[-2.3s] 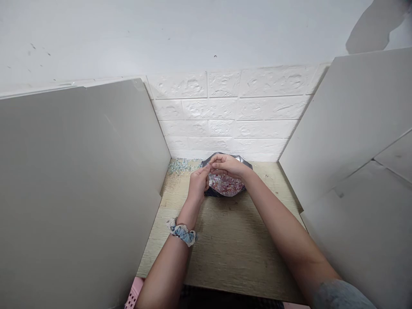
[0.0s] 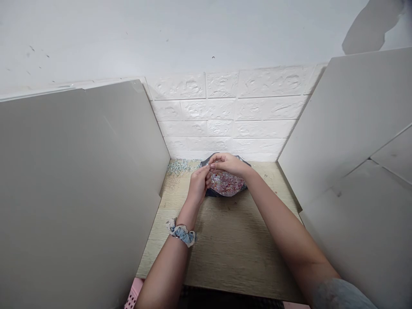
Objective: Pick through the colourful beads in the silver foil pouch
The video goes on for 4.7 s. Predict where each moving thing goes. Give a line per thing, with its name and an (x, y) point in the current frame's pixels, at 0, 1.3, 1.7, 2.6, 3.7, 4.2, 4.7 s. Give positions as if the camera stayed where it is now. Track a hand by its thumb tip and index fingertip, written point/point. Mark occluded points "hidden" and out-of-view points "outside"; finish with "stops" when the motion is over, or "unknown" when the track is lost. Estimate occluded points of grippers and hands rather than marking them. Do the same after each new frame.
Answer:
left hand: (213, 166)/(209, 172) (209, 168)/(208, 178) (210, 168)/(206, 178) stops

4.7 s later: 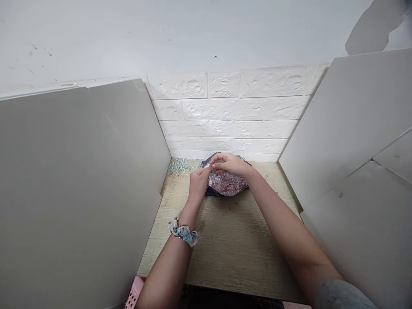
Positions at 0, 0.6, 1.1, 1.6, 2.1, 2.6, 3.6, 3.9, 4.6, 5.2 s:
left hand: (212, 167)/(205, 180) (211, 166)/(208, 177) (215, 165)/(211, 174) (212, 164)/(214, 168) (210, 163)/(218, 165) (208, 162)/(215, 165) (201, 162)/(206, 168) (203, 164)/(203, 166) (199, 162)/(204, 160) (209, 166)/(213, 169)
right hand: (211, 168)/(212, 165) (211, 169)/(211, 167) (213, 168)/(212, 169) (215, 164)/(213, 167) (218, 161)/(215, 163) (221, 155)/(221, 158) (286, 124)/(287, 127) (293, 117)/(296, 121) (227, 158)/(227, 160) (281, 113)/(281, 118)

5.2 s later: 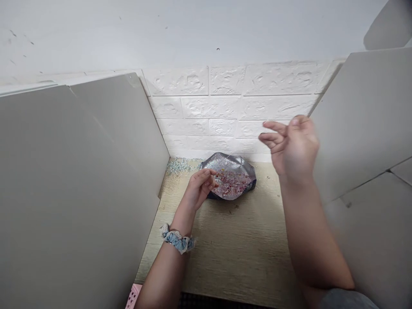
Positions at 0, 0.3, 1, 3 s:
left hand: (210, 171)/(214, 174) (200, 167)/(199, 165) (207, 175)/(205, 167) (198, 168)/(198, 172)
right hand: (291, 116)/(290, 122) (343, 120)/(346, 119) (250, 140)/(250, 142) unknown

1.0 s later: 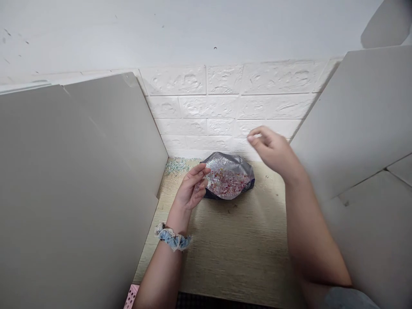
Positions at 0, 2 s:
left hand: (205, 174)/(203, 167) (197, 168)/(197, 172)

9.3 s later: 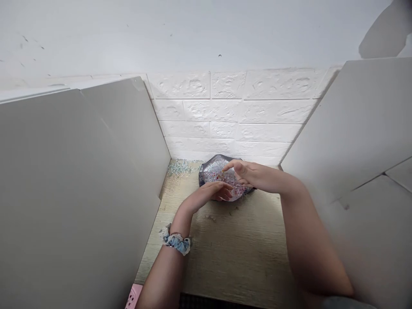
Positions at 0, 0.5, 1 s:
thin clear beading thread: (227, 191) (225, 182) (220, 184)
left hand: (225, 182)/(235, 190) (227, 181)/(225, 178) (213, 168)/(225, 172)
right hand: (230, 163)/(222, 175) (226, 157)/(213, 157) (228, 152)/(210, 154)

